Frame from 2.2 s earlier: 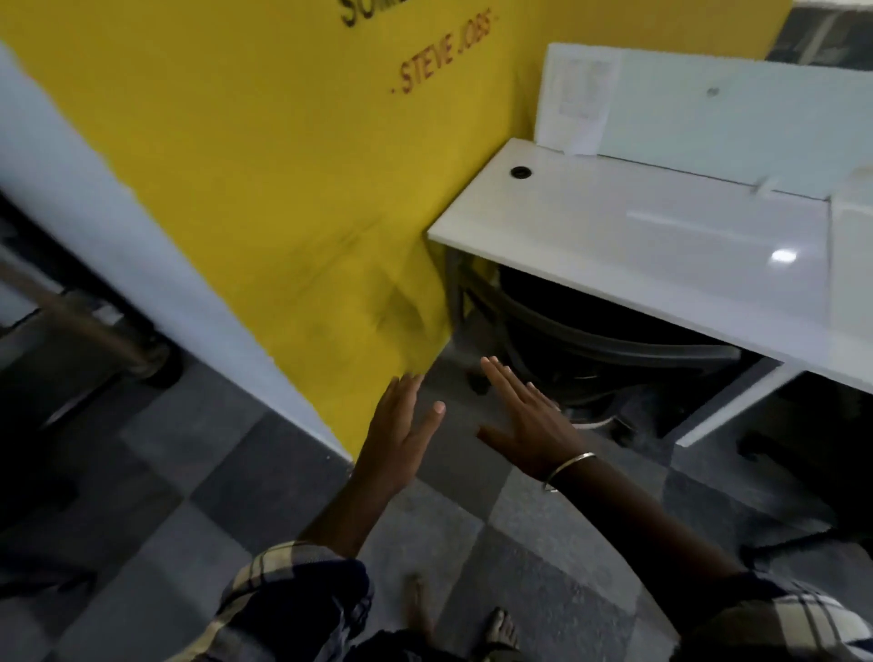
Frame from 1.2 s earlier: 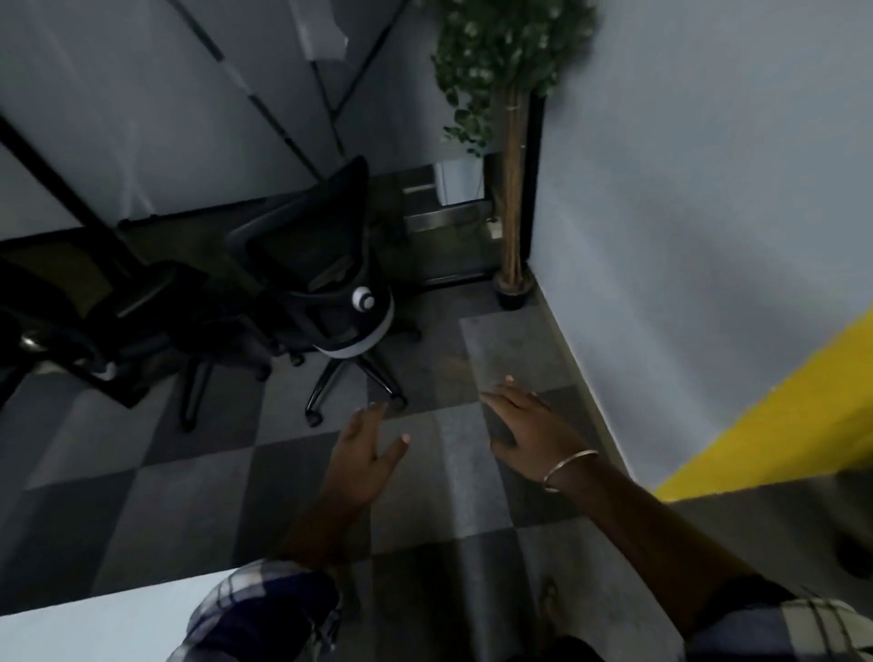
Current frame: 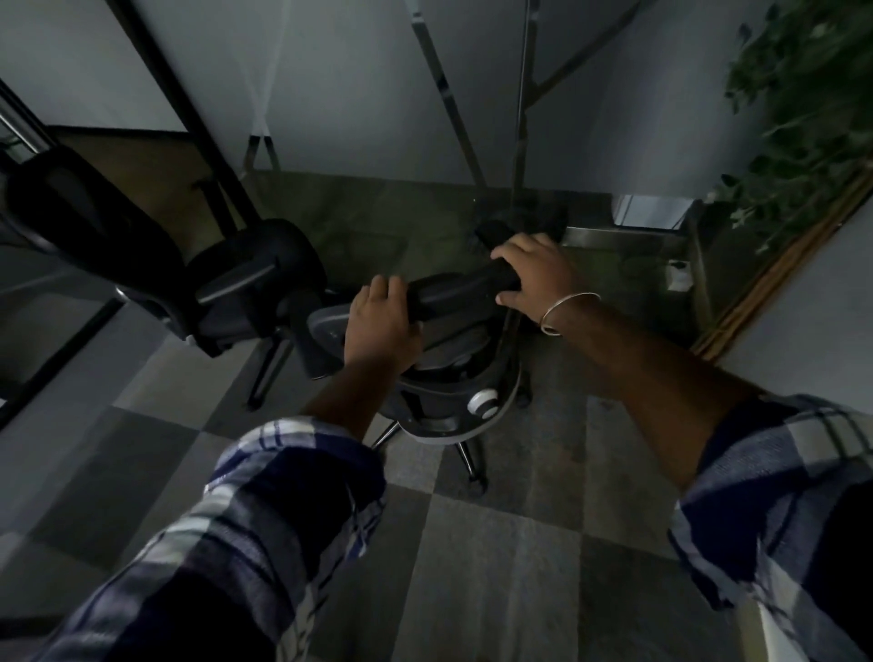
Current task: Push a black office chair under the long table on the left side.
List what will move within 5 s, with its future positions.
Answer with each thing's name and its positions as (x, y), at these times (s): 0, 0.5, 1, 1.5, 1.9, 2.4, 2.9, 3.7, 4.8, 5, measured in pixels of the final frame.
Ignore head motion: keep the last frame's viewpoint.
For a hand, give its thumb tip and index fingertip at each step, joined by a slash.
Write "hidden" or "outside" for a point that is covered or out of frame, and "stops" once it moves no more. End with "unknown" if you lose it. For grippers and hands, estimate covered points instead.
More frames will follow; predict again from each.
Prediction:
black mesh-back office chair: (436, 348) (436, 394) (443, 508) outside outside outside outside hidden hidden hidden
left hand: (412, 328)/(397, 298) (393, 414)/(390, 365) (400, 604)/(392, 534) outside outside unknown
right hand: (497, 304)/(497, 259) (480, 394)/(498, 351) (514, 562)/(543, 547) outside outside unknown

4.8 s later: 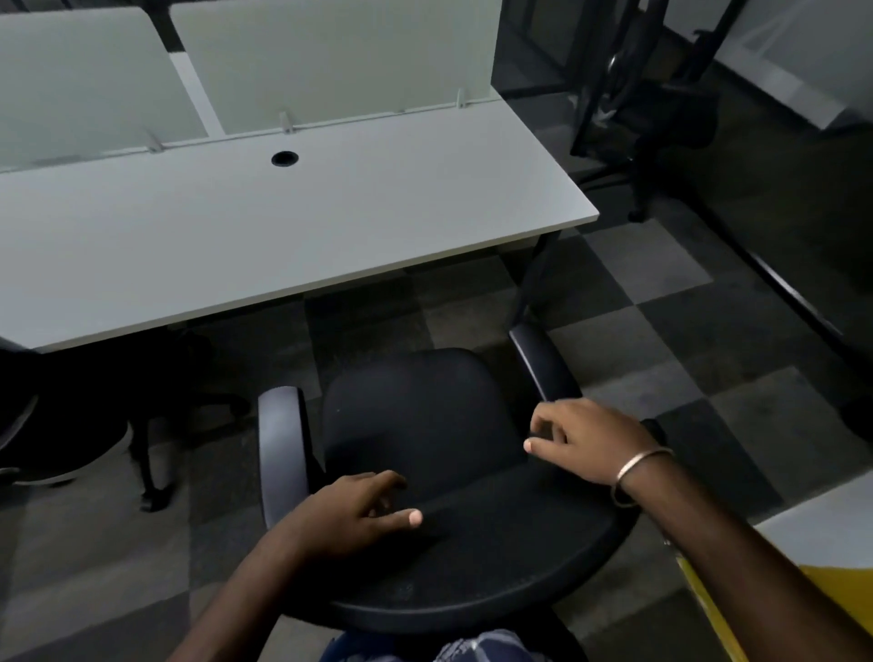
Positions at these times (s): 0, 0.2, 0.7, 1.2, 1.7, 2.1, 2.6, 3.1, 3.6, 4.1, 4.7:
black mesh-back office chair: (436, 491) (448, 482) (472, 464) (470, 464) (459, 481) (439, 486) (419, 492) (424, 496) (462, 524) (520, 548) (484, 473)
left hand: (420, 513)/(412, 480) (421, 478)/(410, 450) (428, 469)/(409, 459) (426, 474)/(411, 459) (346, 458)/(329, 444) (304, 491)/(261, 484) (306, 492)/(261, 479) (315, 486)/(264, 484) (300, 517)/(310, 507) (512, 625)/(475, 572) (445, 519)/(437, 486)
right hand: (526, 444)/(541, 438) (545, 387)/(545, 367) (525, 384)/(520, 343) (529, 385)/(518, 344) (513, 398)/(493, 377) (435, 451)/(407, 417) (411, 503)/(393, 456) (467, 517)/(450, 456) (547, 535)/(525, 497) (597, 577)/(578, 515) (574, 477)/(553, 429)

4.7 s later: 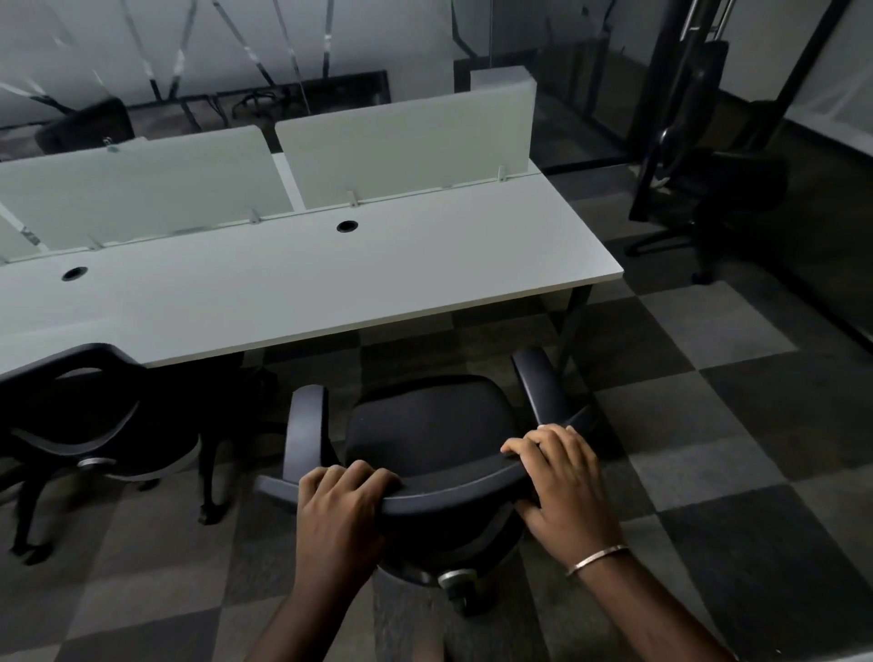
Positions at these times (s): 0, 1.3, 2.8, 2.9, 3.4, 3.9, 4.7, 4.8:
black mesh-back office chair: (439, 485) (439, 368) (504, 295) (505, 293) (505, 286) (503, 289) (523, 290) (530, 290)
left hand: (399, 522)/(394, 489) (419, 367)/(419, 342) (470, 281)/(475, 266) (471, 284)/(476, 269) (471, 279)/(476, 263) (472, 280)/(478, 258) (518, 270)/(493, 263) (522, 279)/(497, 270)
right hand: (527, 503)/(508, 452) (524, 364)/(507, 326) (565, 268)/(548, 245) (565, 269)/(552, 248) (571, 264)/(548, 238) (574, 262)/(545, 235) (560, 260)/(559, 243) (566, 258)/(566, 251)

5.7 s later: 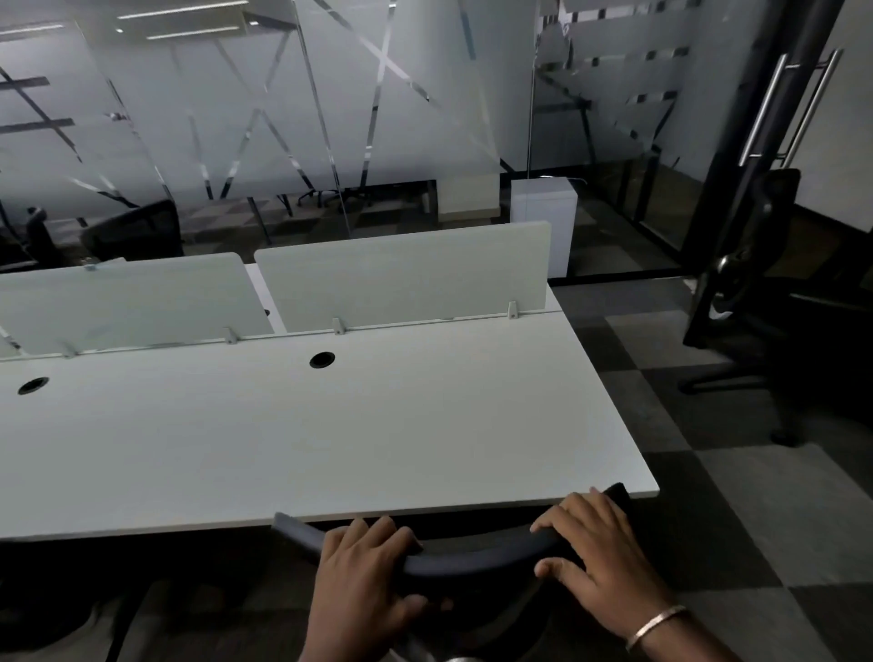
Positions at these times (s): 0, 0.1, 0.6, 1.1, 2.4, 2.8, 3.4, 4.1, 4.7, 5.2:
black mesh-back office chair: (464, 590) (466, 587) (453, 615) (468, 613) (514, 529) hidden hidden hidden hidden hidden
left hand: (438, 616)/(413, 567) (452, 610)/(422, 567) (433, 626)/(406, 581) (486, 574)/(461, 546) (721, 438)/(695, 411) (707, 365)/(680, 345) (681, 299)/(653, 290) (591, 230)/(571, 233) (543, 207)/(528, 209) (490, 201)/(477, 205)
right hand: (533, 555)/(536, 532) (544, 549)/(544, 525) (529, 578)/(532, 549) (579, 533)/(567, 525) (819, 420)/(809, 415) (781, 352)/(774, 350) (718, 280)/(707, 278) (608, 230)/(599, 229) (552, 202)/(543, 203) (495, 195)/(489, 196)

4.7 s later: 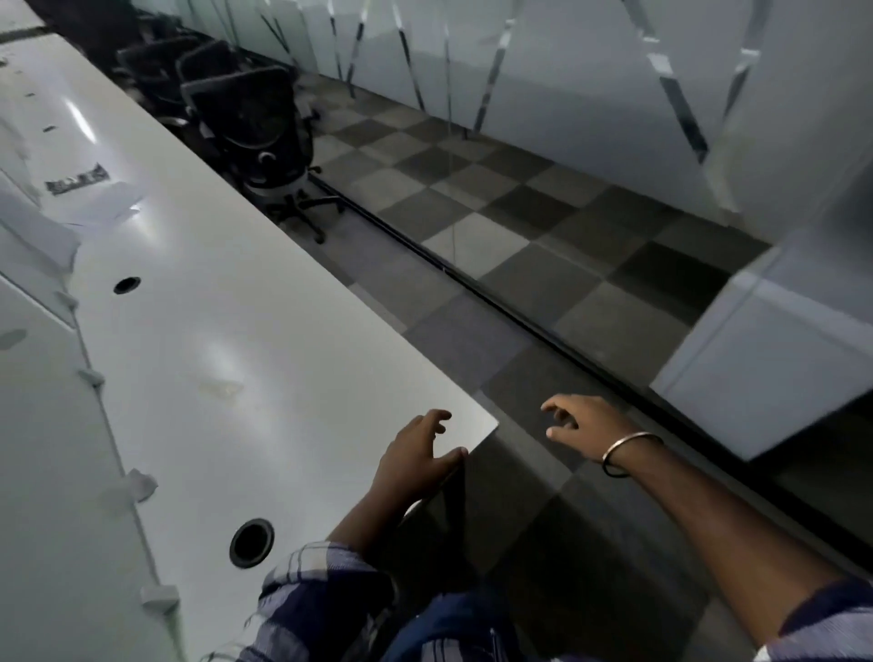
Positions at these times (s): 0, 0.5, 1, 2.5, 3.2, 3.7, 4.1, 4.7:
left hand: (465, 444)/(450, 412) (461, 315)/(441, 303) (440, 270)/(418, 265) (281, 156)/(271, 157) (229, 124)/(222, 125) (211, 99)/(205, 97) (204, 69)/(202, 72) (222, 83)/(218, 103)
right hand: (549, 430)/(546, 409) (514, 299)/(510, 291) (484, 256)/(478, 252) (316, 139)/(313, 140) (261, 102)/(258, 103) (235, 66)/(231, 50) (230, 64)/(246, 84) (234, 67)/(251, 82)

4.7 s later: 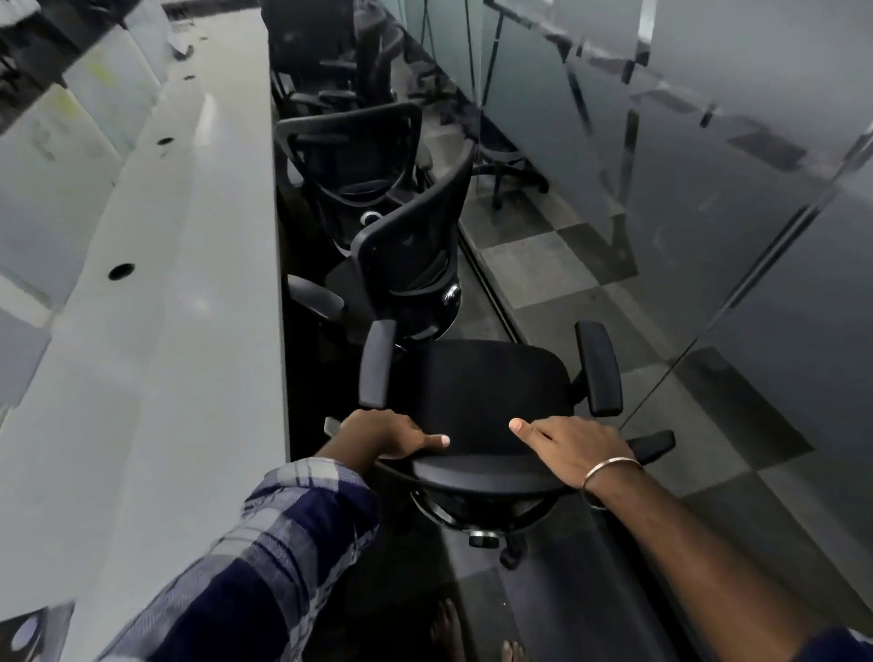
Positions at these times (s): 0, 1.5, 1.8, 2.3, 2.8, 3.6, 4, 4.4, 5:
black mesh-back office chair: (484, 444) (538, 541) (549, 589) outside outside outside outside outside outside
left hand: (454, 439)/(419, 440) (604, 648)/(559, 644) outside outside unknown
right hand: (514, 424)/(546, 457) (656, 586)/(675, 590) outside outside unknown

